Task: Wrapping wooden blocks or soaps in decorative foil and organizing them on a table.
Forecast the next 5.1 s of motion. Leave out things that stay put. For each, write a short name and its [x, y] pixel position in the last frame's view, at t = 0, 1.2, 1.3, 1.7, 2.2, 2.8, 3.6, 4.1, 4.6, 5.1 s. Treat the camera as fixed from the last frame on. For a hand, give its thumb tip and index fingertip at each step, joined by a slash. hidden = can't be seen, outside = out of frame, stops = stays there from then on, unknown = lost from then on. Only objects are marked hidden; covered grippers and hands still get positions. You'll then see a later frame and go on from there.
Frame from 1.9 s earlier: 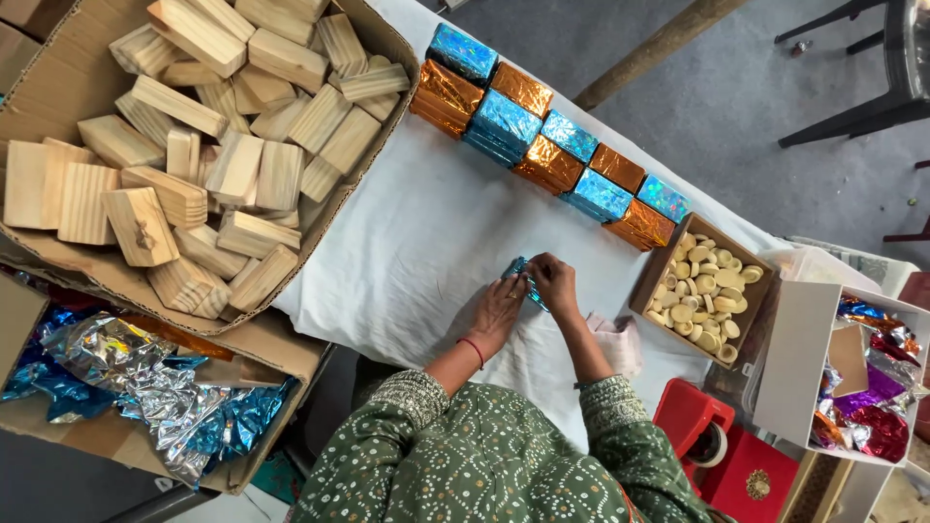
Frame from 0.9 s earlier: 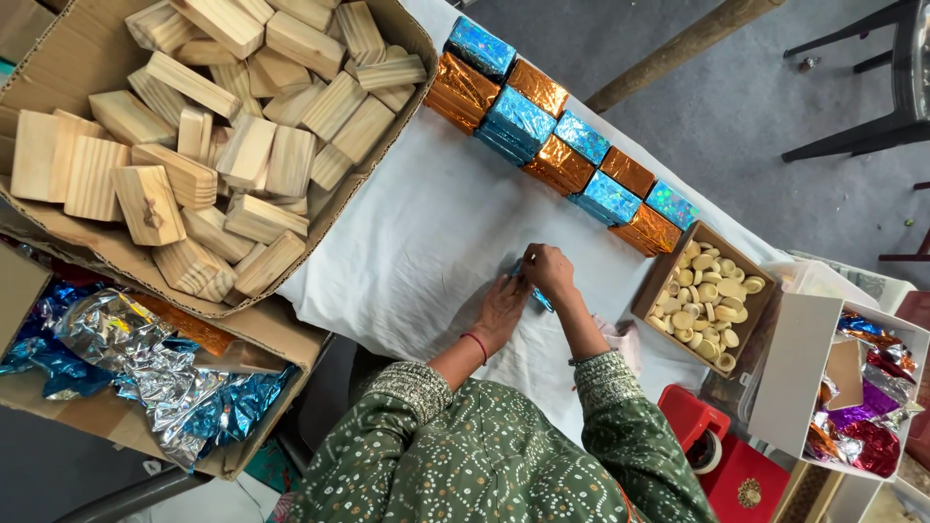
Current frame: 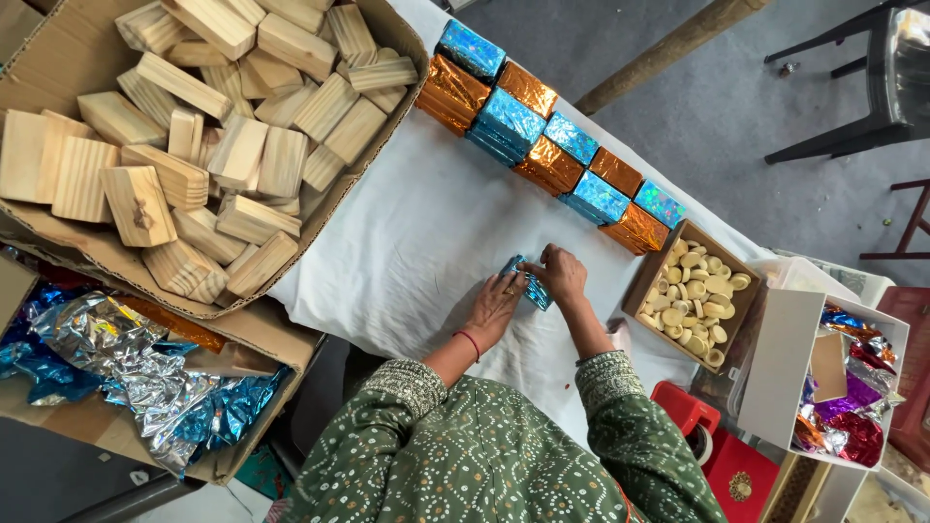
left hand: [506, 300]/[525, 276] [495, 305]/[518, 277] [495, 306]/[518, 277] [497, 304]/[523, 277] [495, 307]/[519, 275] [497, 308]/[523, 276] [496, 308]/[524, 276] [491, 313]/[521, 284] stops
right hand: [519, 266]/[546, 263] [524, 274]/[524, 253] [526, 273]/[532, 250] [591, 348]/[592, 342] [709, 497]/[708, 496] [678, 478]/[679, 479] [660, 487]/[659, 488] [611, 395]/[609, 395] [529, 275]/[531, 273] [524, 273]/[542, 268]

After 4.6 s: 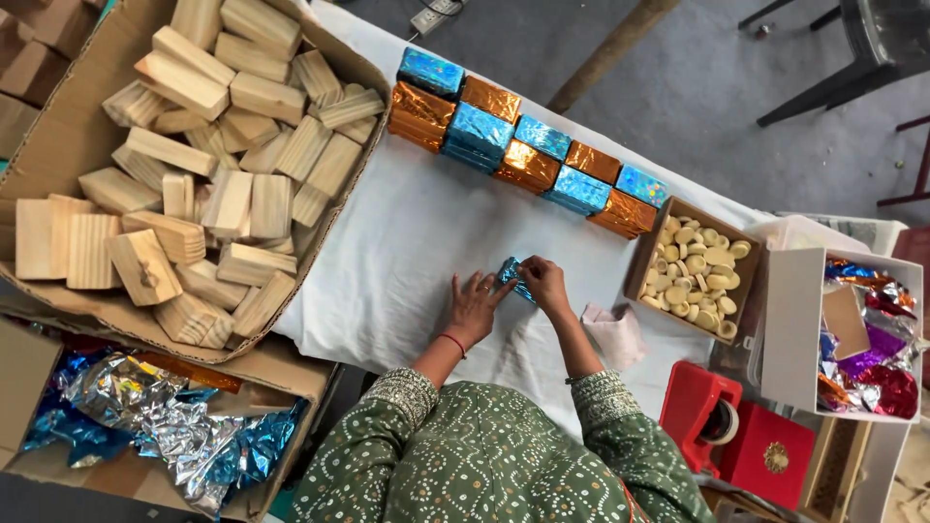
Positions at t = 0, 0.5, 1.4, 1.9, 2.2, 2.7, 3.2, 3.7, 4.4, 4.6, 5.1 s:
blue foil-wrapped block: [519, 279] [521, 278] [521, 286] [530, 282] [525, 293] [520, 296] [518, 296] [513, 294] [541, 221] [552, 164] [536, 140]
left hand: [484, 308]/[515, 278] [485, 308]/[516, 279] [495, 316]/[510, 283] [502, 259]/[508, 266] [489, 267]/[497, 277] [504, 281]/[499, 258] [501, 285]/[501, 258] [490, 280]/[481, 259] [445, 287]/[453, 296] stops
right hand: [519, 267]/[521, 265] [514, 266]/[532, 258] [546, 254]/[560, 250] [561, 291]/[554, 286] [556, 311]/[552, 300] [553, 316]/[557, 306] [547, 324]/[557, 305] [530, 316]/[553, 284] [539, 245]/[557, 207] [551, 186]/[565, 148] [536, 160]/[545, 122]

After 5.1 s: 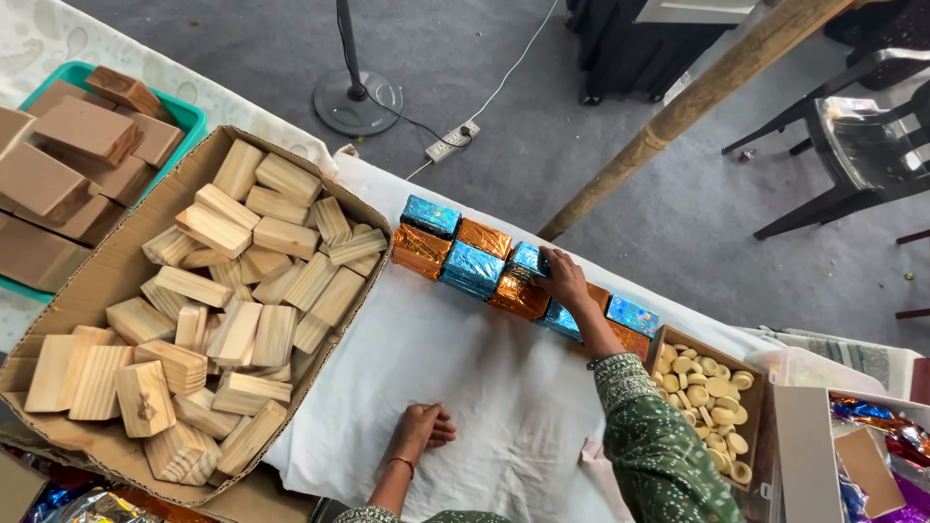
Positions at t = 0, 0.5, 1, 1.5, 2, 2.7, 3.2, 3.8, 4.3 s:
pale pink wiping cloth: [593, 459] [593, 459] [593, 459] [593, 459] [593, 459] [593, 459] [618, 465] [617, 445] [607, 444]
left hand: [439, 402]/[447, 417] [441, 401]/[448, 417] [441, 402]/[450, 419] [446, 405]/[453, 423] [446, 406]/[453, 424] [442, 401]/[449, 416] [445, 427]/[446, 433] [248, 340]/[249, 337] [251, 252]/[255, 258]
right hand: [532, 280]/[540, 246] [530, 279]/[540, 243] [552, 295]/[570, 254] [557, 293]/[567, 254] [552, 291]/[563, 260] [584, 406]/[596, 385] [621, 482]/[640, 464] [602, 450]/[611, 439] [593, 454]/[595, 449]

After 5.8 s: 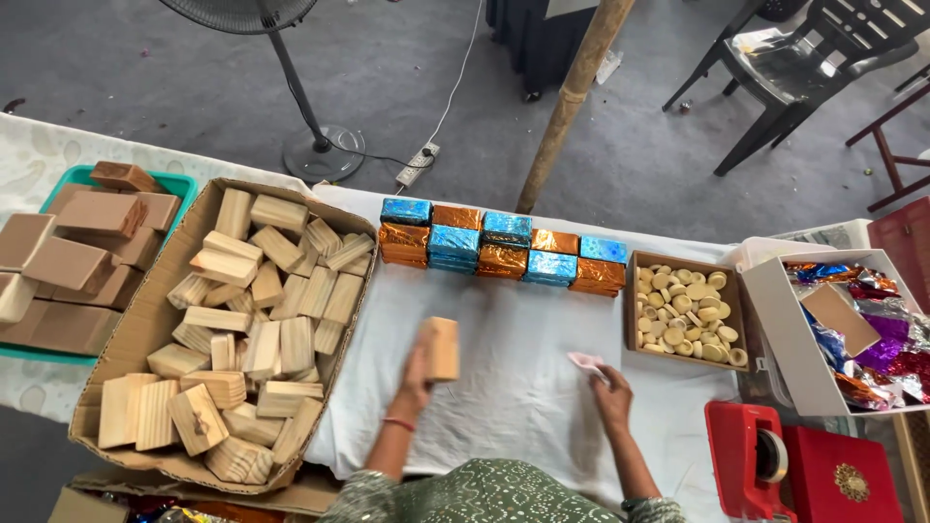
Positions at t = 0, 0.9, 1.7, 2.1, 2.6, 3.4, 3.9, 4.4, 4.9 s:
pale pink wiping cloth: [589, 365] [575, 401] [589, 361] [560, 383] [562, 388] [560, 400] [579, 402] [573, 388] [566, 402]
wooden box with swivel lid: [442, 349] [519, 361] [529, 377] [532, 382] [543, 375] [536, 395] [540, 387] [526, 356] [546, 357]
left hand: [419, 337]/[435, 329] [491, 339]/[516, 338] [514, 349]/[535, 357] [520, 355]/[542, 356] [532, 366]/[530, 349] [540, 379]/[543, 393] [529, 370]/[545, 380] [509, 344]/[535, 350] [536, 357]/[535, 330]
right hand: [593, 374]/[598, 362] [559, 398]/[561, 387] [555, 365]/[568, 342] [527, 391]/[541, 362] [544, 379]/[538, 363] [550, 396]/[541, 381] [557, 408]/[549, 393] [535, 409]/[526, 386] [541, 381]/[531, 377]

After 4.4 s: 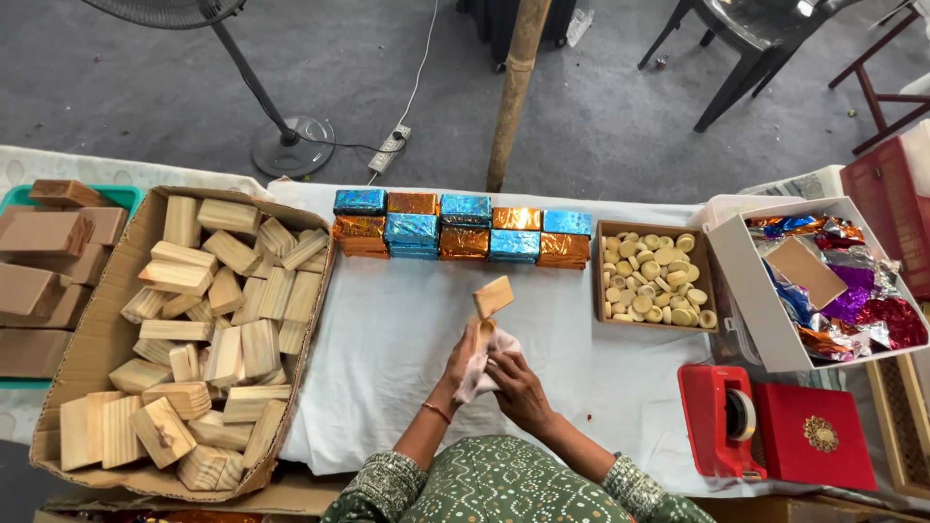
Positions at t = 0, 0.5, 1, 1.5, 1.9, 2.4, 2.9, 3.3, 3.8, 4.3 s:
pale pink wiping cloth: [481, 365] [493, 378] [481, 342] [538, 316] [562, 257] [562, 257] [562, 257] [562, 257] [529, 329] [506, 346]
wooden box with swivel lid: [482, 334] [495, 334] [491, 344] [476, 368] [478, 351] [478, 351] [478, 351] [478, 351] [475, 370] [476, 371]
left hand: [470, 323]/[498, 327] [492, 334]/[492, 307] [475, 323]/[499, 331] [482, 348]/[470, 340] [477, 230]/[469, 196] [475, 228]/[469, 194] [474, 232]/[471, 197] [466, 263]/[461, 243] [486, 387]/[468, 349] [485, 388]/[471, 355]
right hand: [495, 385]/[484, 363] [505, 357]/[495, 354] [498, 366]/[490, 335] [546, 339]/[547, 311] [498, 243]/[507, 215] [492, 240]/[492, 210] [492, 242]/[495, 212] [527, 316]/[531, 291] [544, 354]/[537, 331] [526, 367]/[523, 337]

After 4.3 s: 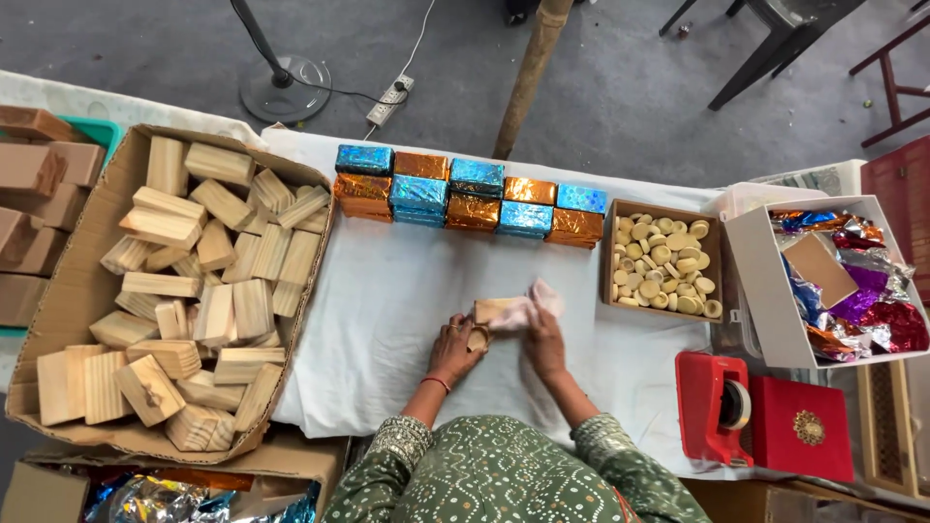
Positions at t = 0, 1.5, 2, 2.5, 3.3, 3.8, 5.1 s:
pale pink wiping cloth: [527, 308] [477, 380] [487, 364] [471, 361] [500, 347] [487, 379] [511, 350]
wooden box with swivel lid: [480, 334] [466, 323] [482, 318] [478, 343] [462, 314] [468, 312] [486, 342]
left hand: [486, 351]/[472, 319] [451, 319]/[471, 315] [467, 320]/[476, 301] [461, 310]/[490, 313] [439, 288]/[465, 287] [472, 302]/[470, 287] [482, 312]/[492, 310]
right hand: [528, 333]/[527, 303] [478, 366]/[461, 341] [491, 331]/[485, 316] [481, 345]/[484, 328] [512, 325]/[507, 316] [495, 339]/[482, 333] [515, 326]/[506, 311]

